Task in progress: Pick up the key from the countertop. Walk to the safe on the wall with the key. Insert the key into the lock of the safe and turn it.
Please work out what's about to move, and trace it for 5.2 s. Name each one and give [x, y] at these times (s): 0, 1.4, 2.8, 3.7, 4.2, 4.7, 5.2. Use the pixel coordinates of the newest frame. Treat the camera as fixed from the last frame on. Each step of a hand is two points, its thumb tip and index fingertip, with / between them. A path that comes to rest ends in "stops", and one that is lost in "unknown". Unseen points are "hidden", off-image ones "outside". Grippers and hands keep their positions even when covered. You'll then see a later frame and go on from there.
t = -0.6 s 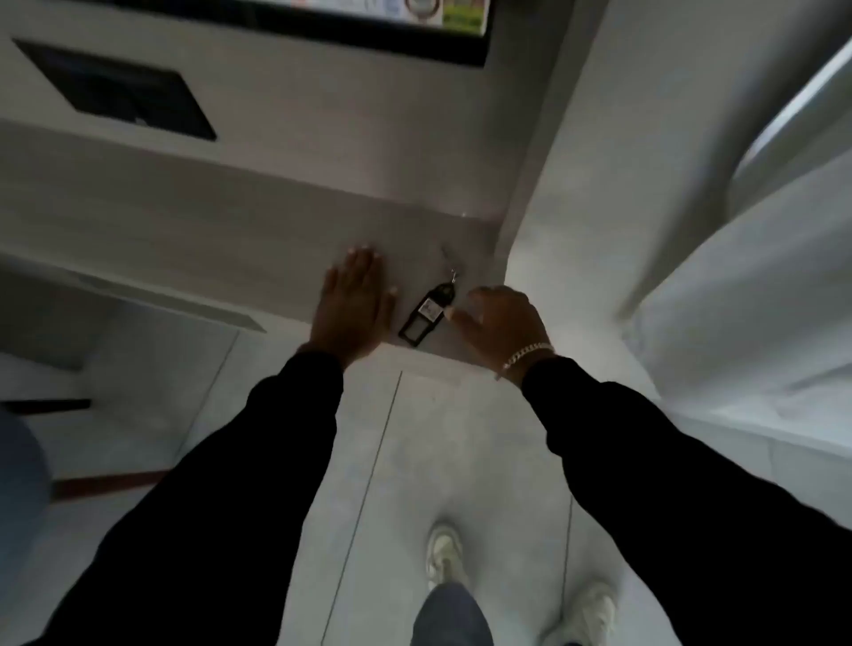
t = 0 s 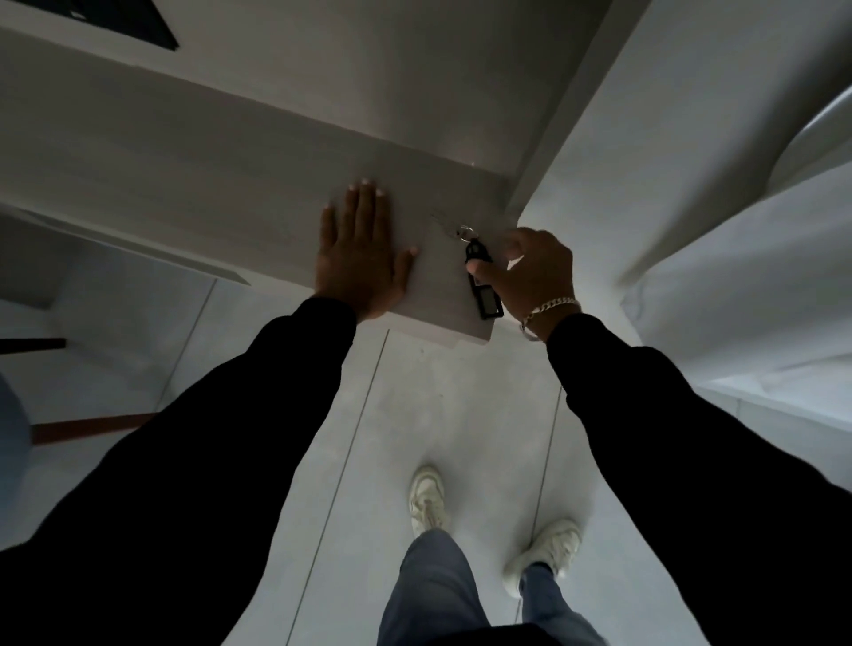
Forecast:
key with black numbered key tag: [481, 277] outside hidden hidden hidden hidden hidden
left hand: [409, 246]/[374, 195] outside unknown
right hand: [468, 267]/[498, 245] outside unknown

